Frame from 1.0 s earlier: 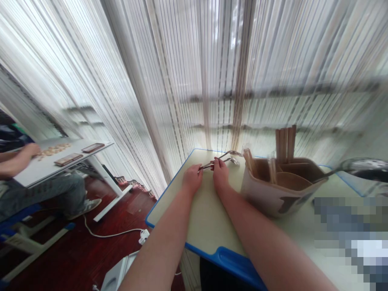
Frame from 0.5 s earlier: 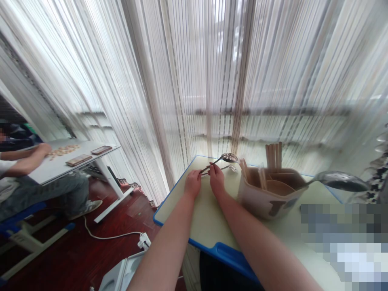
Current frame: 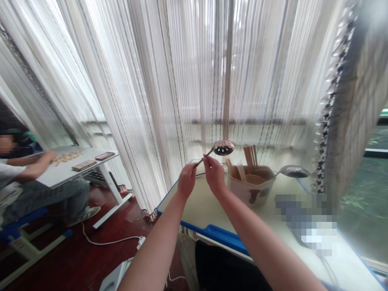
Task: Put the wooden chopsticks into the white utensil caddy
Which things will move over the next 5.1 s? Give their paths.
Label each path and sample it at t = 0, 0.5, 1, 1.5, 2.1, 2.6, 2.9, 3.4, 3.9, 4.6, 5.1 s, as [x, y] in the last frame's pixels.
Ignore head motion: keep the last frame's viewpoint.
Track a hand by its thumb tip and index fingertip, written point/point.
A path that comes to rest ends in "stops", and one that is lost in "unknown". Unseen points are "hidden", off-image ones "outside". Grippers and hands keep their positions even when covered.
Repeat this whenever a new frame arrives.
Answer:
steel slotted ladle: [210, 153] [290, 140] [305, 147] [286, 157] [281, 165] [278, 168] [279, 168] [275, 161] [277, 165] [280, 171] [270, 163]
steel slotted ladle: [279, 172] [279, 172] [279, 172] [279, 172] [279, 172] [279, 172] [279, 172] [283, 171] [311, 164] [360, 172] [321, 165]
left hand: [195, 169]/[198, 164] [265, 173]/[267, 165] [281, 170]/[287, 166] [278, 173]/[283, 170] [275, 175]/[276, 178] [279, 174]/[280, 177] [282, 173]/[282, 175] [280, 168]/[281, 166] [309, 169]/[310, 167] [282, 174]/[284, 172] [275, 168]/[276, 167]
right hand: [206, 159]/[202, 157] [299, 153]/[284, 153] [312, 155]/[300, 156] [289, 164]/[284, 163] [321, 163]/[317, 153] [311, 168]/[304, 159] [315, 168]/[307, 159] [303, 175]/[313, 161] [313, 164]/[304, 161] outside/[379, 165] [344, 157]/[337, 160]

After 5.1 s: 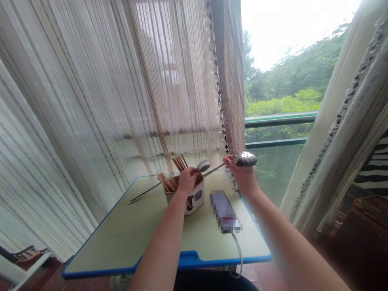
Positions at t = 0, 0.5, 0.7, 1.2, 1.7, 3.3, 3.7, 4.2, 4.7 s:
steel slotted ladle: [199, 168] [197, 167] [198, 168] [207, 169] [209, 170] [212, 173] stops
steel slotted ladle: [223, 165] [206, 171] [207, 171] [210, 171] [212, 173] stops
steel slotted ladle: [149, 190] [149, 190] [149, 190] [149, 190] [149, 190] [158, 186] stops
left hand: [199, 173]/[201, 172] [196, 172]/[197, 171] [200, 170]/[200, 170] [206, 172]/[209, 169] [207, 173]/[210, 171] [137, 198]/[137, 194] [139, 199]/[142, 196] [136, 199]/[139, 192] [135, 199]/[138, 193]
right hand: [225, 159]/[226, 161] [202, 174]/[203, 177] [202, 175]/[201, 173] [203, 176]/[203, 179] [206, 178]/[203, 177] unknown

